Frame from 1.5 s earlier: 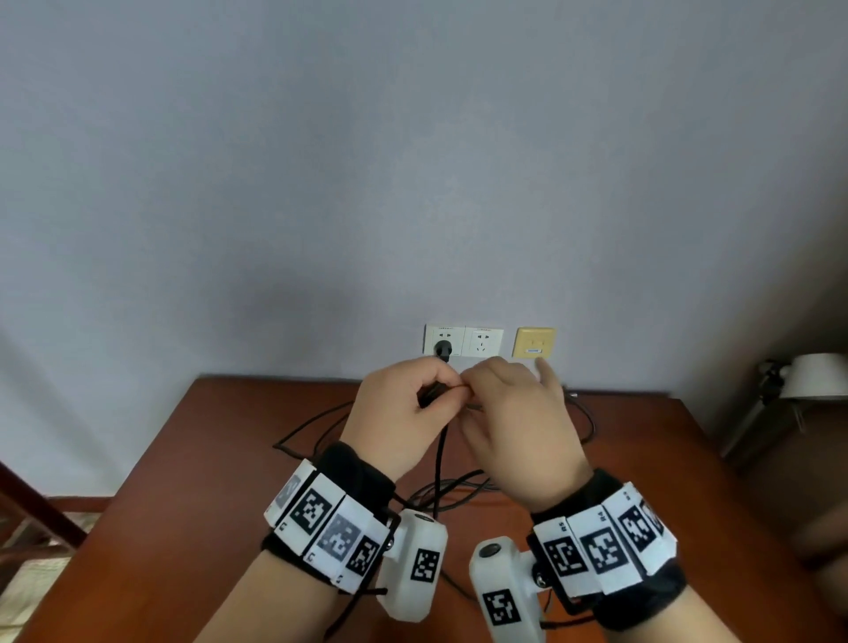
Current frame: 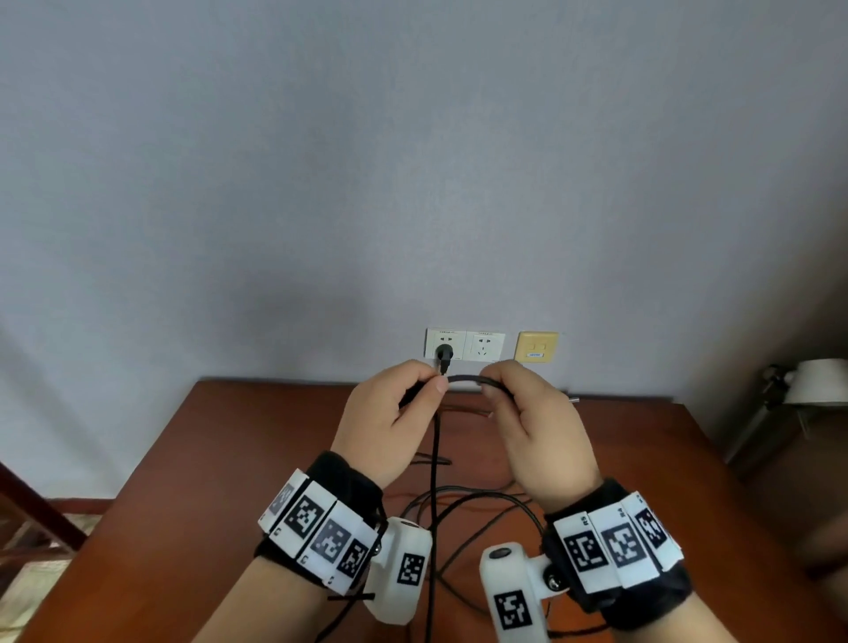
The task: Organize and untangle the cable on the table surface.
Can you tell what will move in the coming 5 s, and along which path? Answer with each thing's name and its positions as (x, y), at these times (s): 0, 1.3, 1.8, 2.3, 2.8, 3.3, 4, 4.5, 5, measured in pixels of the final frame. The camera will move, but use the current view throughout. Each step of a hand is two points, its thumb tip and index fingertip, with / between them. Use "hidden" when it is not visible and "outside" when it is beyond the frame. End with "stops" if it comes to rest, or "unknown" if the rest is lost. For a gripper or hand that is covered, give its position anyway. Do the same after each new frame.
long black cable: (462, 378) (480, 361) (469, 390) (476, 366) (473, 385) (481, 354) (472, 412) (479, 369) (481, 386)
left hand: (445, 379)/(447, 396) (432, 393)/(433, 398) (452, 393)/(452, 401) (444, 391)/(432, 410) (448, 393)/(451, 404) (406, 374)/(436, 375) (445, 403)/(464, 398) (412, 393)/(435, 401) (379, 393)/(397, 399)
right hand: (484, 384)/(473, 387) (537, 357)/(517, 358) (478, 403)/(466, 357) (505, 369)/(496, 362) (491, 397)/(487, 376) (524, 368)/(518, 383) (495, 408)/(491, 355) (530, 374)/(524, 385) (586, 376)/(579, 361)

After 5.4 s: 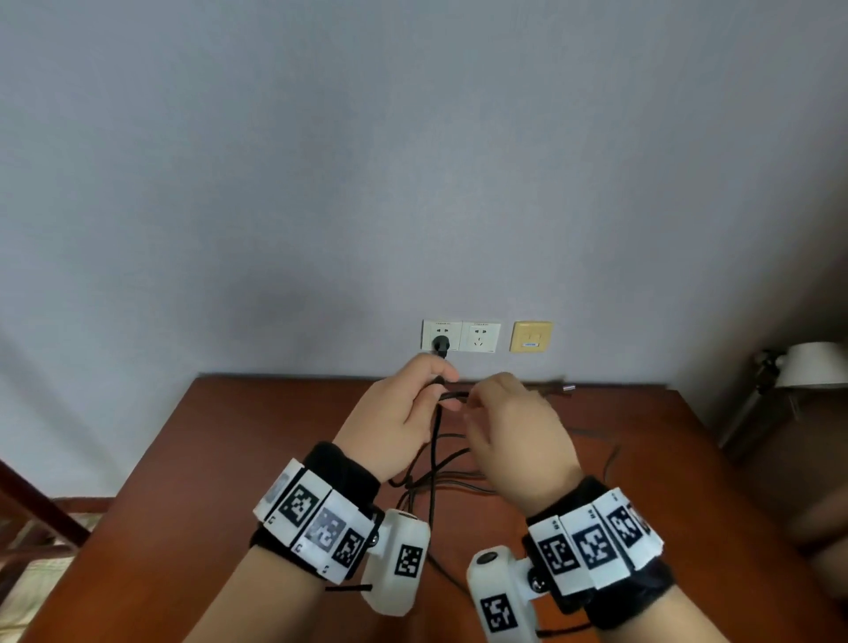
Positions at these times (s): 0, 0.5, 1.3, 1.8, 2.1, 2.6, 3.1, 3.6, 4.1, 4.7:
long black cable: (439, 424) (463, 365) (466, 389) (454, 386) (472, 354) (472, 383) (457, 393) (469, 334) (436, 454) (467, 374)
left hand: (434, 383)/(455, 378) (392, 374)/(421, 376) (438, 371)/(449, 364) (431, 375)/(452, 375) (403, 385)/(427, 393) (429, 375)/(435, 368) (439, 379)/(458, 377) (413, 421)/(436, 419) (441, 406)/(459, 387) (422, 381)/(438, 392)
right hand: (471, 408)/(469, 402) (511, 362)/(513, 380) (493, 392)/(481, 354) (471, 385)/(459, 392) (543, 344)/(523, 345) (516, 400)/(492, 353) (459, 393)/(467, 405) (594, 321)/(577, 355) (465, 421)/(429, 380) (508, 369)/(505, 360)

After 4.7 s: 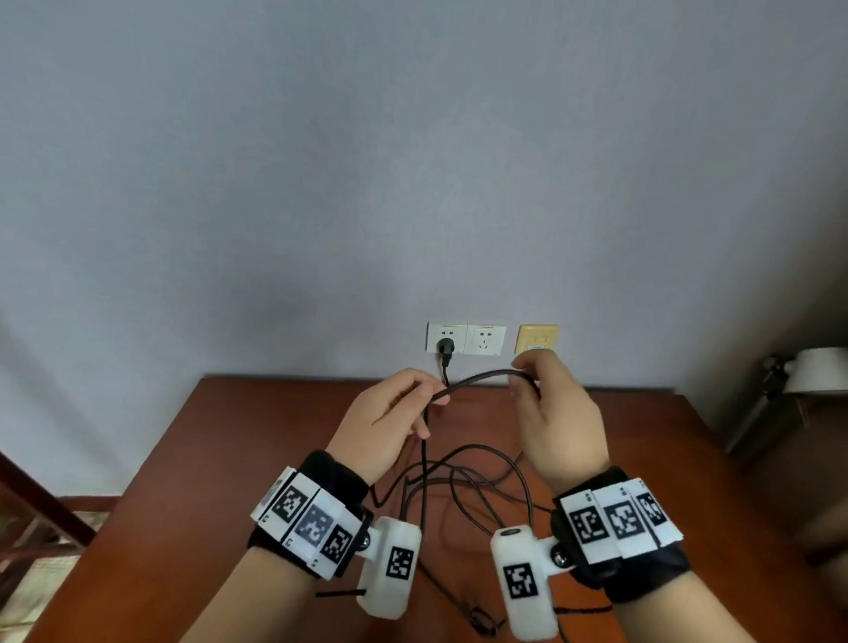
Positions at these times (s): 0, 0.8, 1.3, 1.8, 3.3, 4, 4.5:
long black cable: (474, 378) (434, 456) (471, 343) (476, 325) (451, 384) (441, 409) (457, 398)
left hand: (429, 384)/(445, 395) (449, 390)/(463, 380) (413, 405)/(423, 382) (410, 381)/(418, 391) (376, 372)/(412, 364) (426, 405)/(424, 385) (445, 394)/(424, 420)
right hand: (515, 373)/(512, 364) (490, 401)/(465, 350) (560, 353)/(545, 353) (566, 355)/(552, 351) (471, 412)/(473, 427) (460, 409)/(461, 424) (470, 402)/(490, 425)

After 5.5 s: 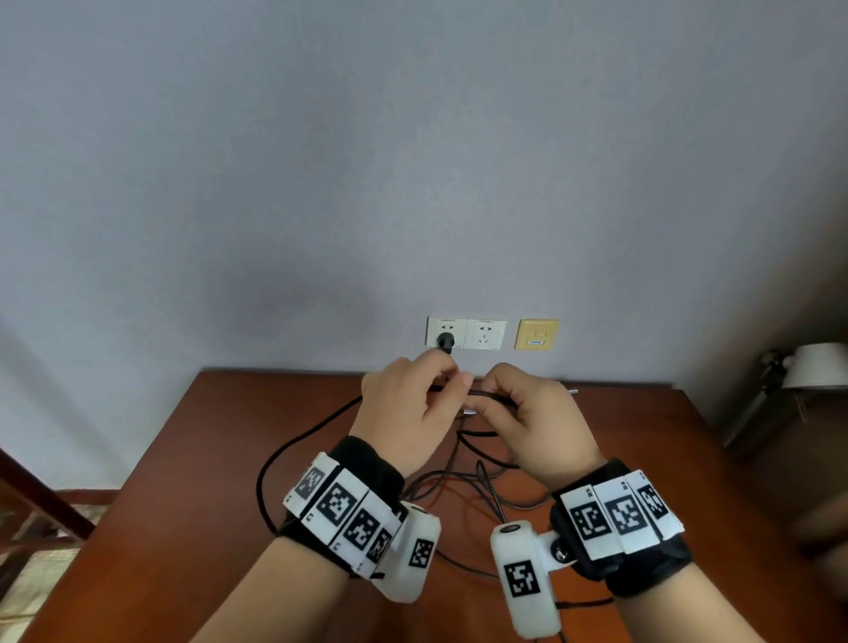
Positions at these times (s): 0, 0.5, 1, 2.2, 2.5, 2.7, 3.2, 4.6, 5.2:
long black cable: (477, 394) (469, 375) (470, 446) (437, 400) (488, 338) (469, 373) (450, 473) (446, 385) (460, 385)
left hand: (468, 373)/(460, 384) (437, 362)/(452, 369) (479, 374)/(459, 379) (400, 326)/(400, 354) (404, 334)/(407, 367) (442, 365)/(447, 396) (465, 371)/(453, 388) (410, 359)/(397, 381) (430, 366)/(430, 385)
right hand: (467, 396)/(486, 407) (484, 379)/(495, 397) (477, 393)/(461, 397) (459, 459)/(480, 473) (515, 404)/(520, 398) (480, 388)/(473, 371) (457, 393)/(456, 409) (487, 385)/(496, 406) (474, 391)/(497, 419)

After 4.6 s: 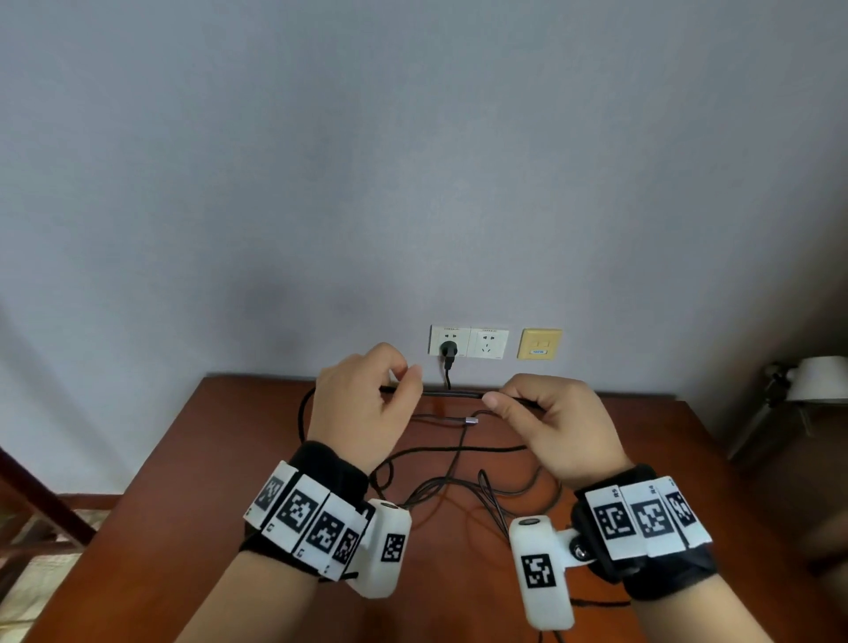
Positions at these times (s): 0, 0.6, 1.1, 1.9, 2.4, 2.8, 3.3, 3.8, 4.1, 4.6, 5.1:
long black cable: (450, 394) (464, 394) (464, 390) (445, 384) (468, 428) (441, 400) (468, 404) (462, 399) (464, 391) (490, 409) (478, 390)
left hand: (415, 368)/(402, 389) (435, 374)/(435, 393) (454, 367)/(434, 402) (405, 363)/(418, 367) (458, 376)/(450, 376) (398, 375)/(385, 388) (463, 372)/(463, 365) (449, 380)/(435, 385) (420, 371)/(426, 377) (479, 380)/(455, 403) (465, 394)/(463, 399)
right hand: (491, 394)/(499, 415) (478, 400)/(501, 428) (477, 391)/(489, 423) (477, 388)/(481, 411) (460, 400)/(461, 418) (488, 397)/(488, 417) (461, 398)/(456, 411) (483, 398)/(485, 413) (496, 395)/(502, 412) (474, 432)/(481, 406) (496, 410)/(491, 393)

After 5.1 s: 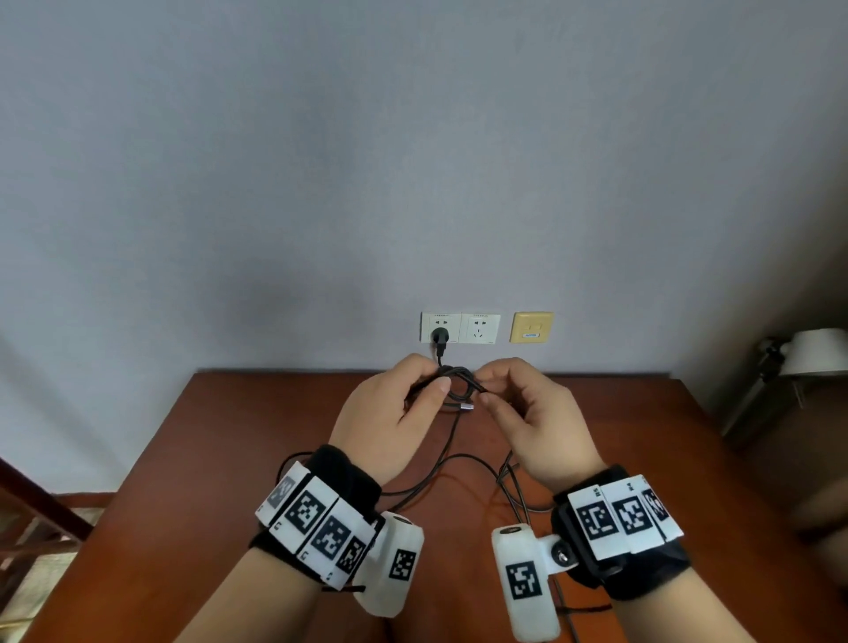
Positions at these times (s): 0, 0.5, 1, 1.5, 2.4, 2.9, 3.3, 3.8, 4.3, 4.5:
long black cable: (461, 377) (453, 381) (463, 400) (454, 397) (449, 375) (443, 435) (428, 397) (421, 406) (426, 425) (433, 415)
left hand: (447, 381)/(446, 387) (425, 372)/(440, 371) (453, 377)/(445, 410) (448, 372)/(444, 400) (414, 327)/(422, 367) (468, 389)/(452, 427) (382, 345)/(395, 350) (396, 316)/(377, 355) (349, 293)/(369, 317) (349, 290)/(373, 309)
right hand: (481, 396)/(474, 380) (489, 406)/(491, 416) (465, 413)/(450, 402) (458, 408)/(473, 426) (460, 384)/(469, 405) (450, 420)/(483, 432) (470, 403)/(476, 416) (486, 394)/(488, 414) (457, 377)/(461, 393) (433, 419)/(417, 417)

